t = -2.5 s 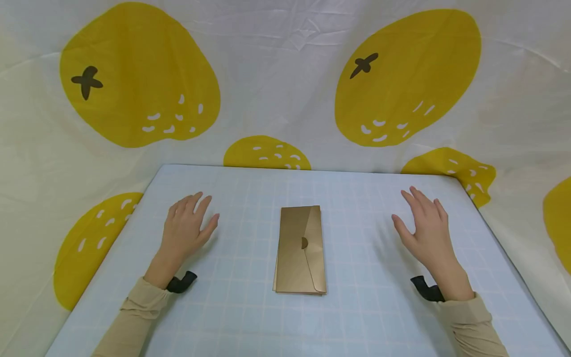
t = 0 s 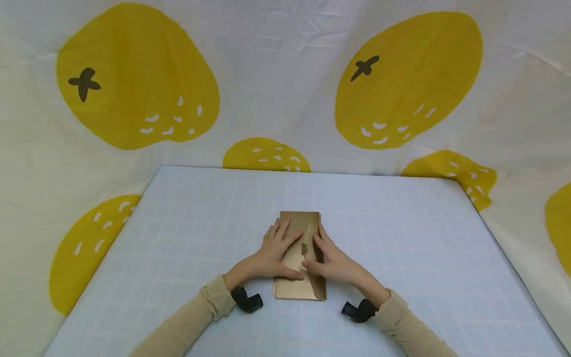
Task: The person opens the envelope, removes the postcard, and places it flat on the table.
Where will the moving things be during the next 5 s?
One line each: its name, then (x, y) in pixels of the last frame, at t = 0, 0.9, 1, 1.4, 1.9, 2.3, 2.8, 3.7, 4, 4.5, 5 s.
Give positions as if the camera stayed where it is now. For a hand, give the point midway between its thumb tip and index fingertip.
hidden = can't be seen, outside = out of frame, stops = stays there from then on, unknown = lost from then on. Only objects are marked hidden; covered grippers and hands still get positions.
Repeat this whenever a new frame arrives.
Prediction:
right hand: (308, 247) (308, 249) (308, 251) (306, 257) (306, 257) (307, 257) (308, 254) (325, 240) (330, 243) (326, 247) (314, 251)

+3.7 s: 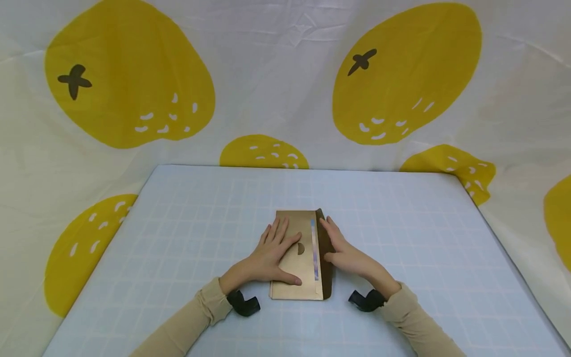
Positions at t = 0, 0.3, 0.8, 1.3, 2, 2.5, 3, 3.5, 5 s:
right hand: (324, 237) (329, 241) (325, 244) (313, 249) (312, 254) (313, 253) (315, 252) (313, 253) (313, 256)

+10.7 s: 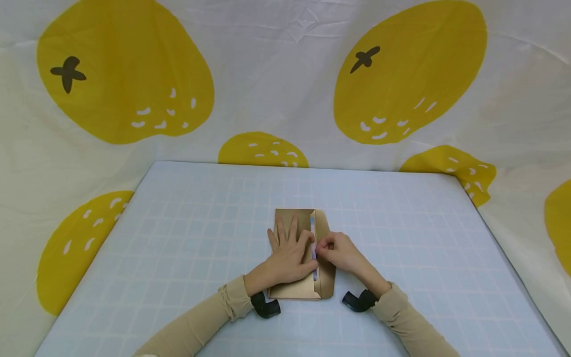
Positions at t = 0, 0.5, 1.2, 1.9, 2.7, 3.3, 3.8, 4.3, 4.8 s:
kitten postcard: (313, 250) (314, 249) (316, 249) (318, 249) (322, 252) stops
right hand: (318, 254) (319, 253) (318, 252) (325, 253) (337, 254) (337, 251) (338, 252) stops

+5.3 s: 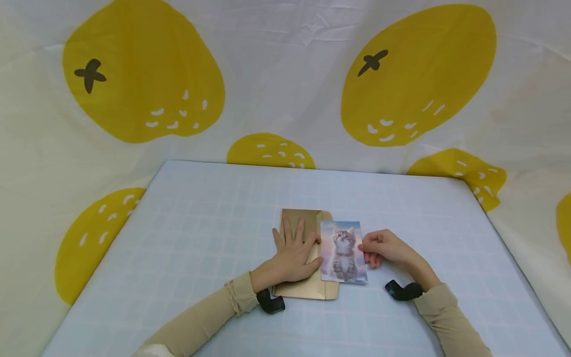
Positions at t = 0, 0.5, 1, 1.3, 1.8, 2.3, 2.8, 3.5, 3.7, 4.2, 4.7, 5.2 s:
kitten postcard: (344, 252) (357, 253) (365, 254) (370, 254) (376, 255) stops
right hand: (363, 254) (375, 255) (387, 257) (391, 257) (397, 258) (399, 258) (399, 256) (398, 251) (400, 240) (373, 252) (364, 268) (364, 267)

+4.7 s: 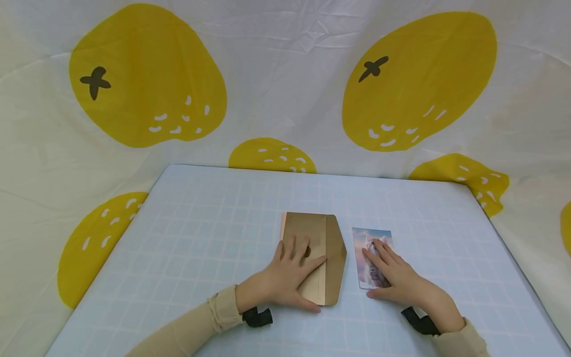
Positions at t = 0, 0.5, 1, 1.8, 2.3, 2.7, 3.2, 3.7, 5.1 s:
gold envelope: (308, 257) (309, 258) (314, 259) (319, 256) (327, 256) (333, 255) (344, 254) (349, 252) (377, 230)
kitten postcard: (377, 259) (378, 259) (378, 259) (380, 258) (386, 256) (399, 254) (406, 254) (413, 251) (441, 231)
right hand: (365, 273) (365, 273) (366, 273) (368, 271) (374, 269) (387, 268) (401, 268) (411, 263) (443, 244)

